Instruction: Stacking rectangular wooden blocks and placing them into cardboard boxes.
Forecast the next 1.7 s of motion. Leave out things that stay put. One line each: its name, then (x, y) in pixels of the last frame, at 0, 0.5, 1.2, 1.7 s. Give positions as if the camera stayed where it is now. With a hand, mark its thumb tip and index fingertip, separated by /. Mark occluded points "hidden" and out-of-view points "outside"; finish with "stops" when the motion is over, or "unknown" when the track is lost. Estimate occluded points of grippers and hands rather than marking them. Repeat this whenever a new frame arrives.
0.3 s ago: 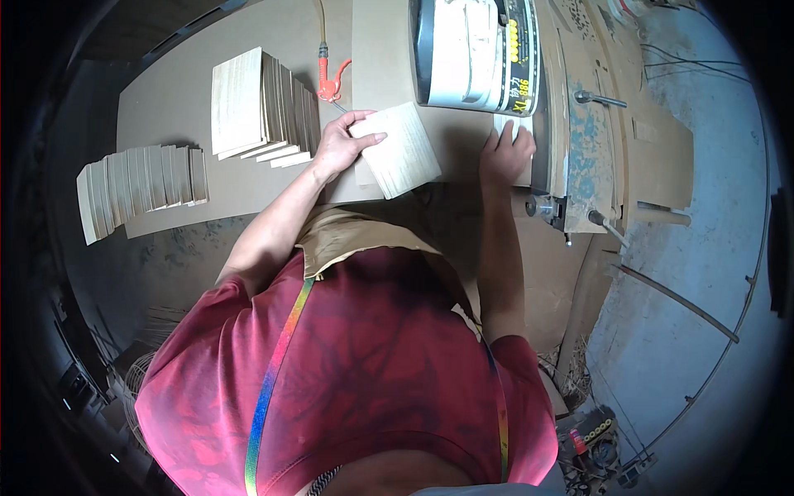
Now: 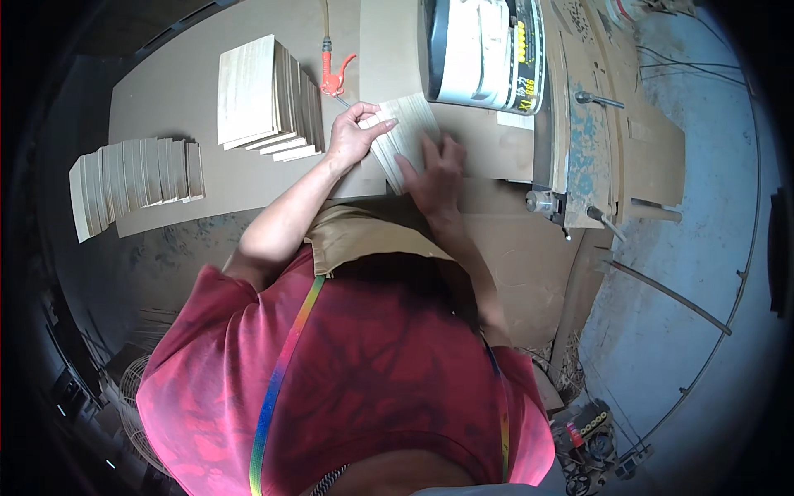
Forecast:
thin rectangular wooden block: (414, 134) (507, 131) hidden hidden
thin rectangular wooden block: hidden hidden (490, 153) (512, 119)
left hand: (390, 126)/(384, 114) (377, 131)/(371, 117) (373, 132)/(370, 114) (385, 127)/(380, 108)
right hand: (412, 160)/(430, 140) (490, 150)/(502, 142) (465, 180)/(485, 165) (414, 155)/(430, 135)

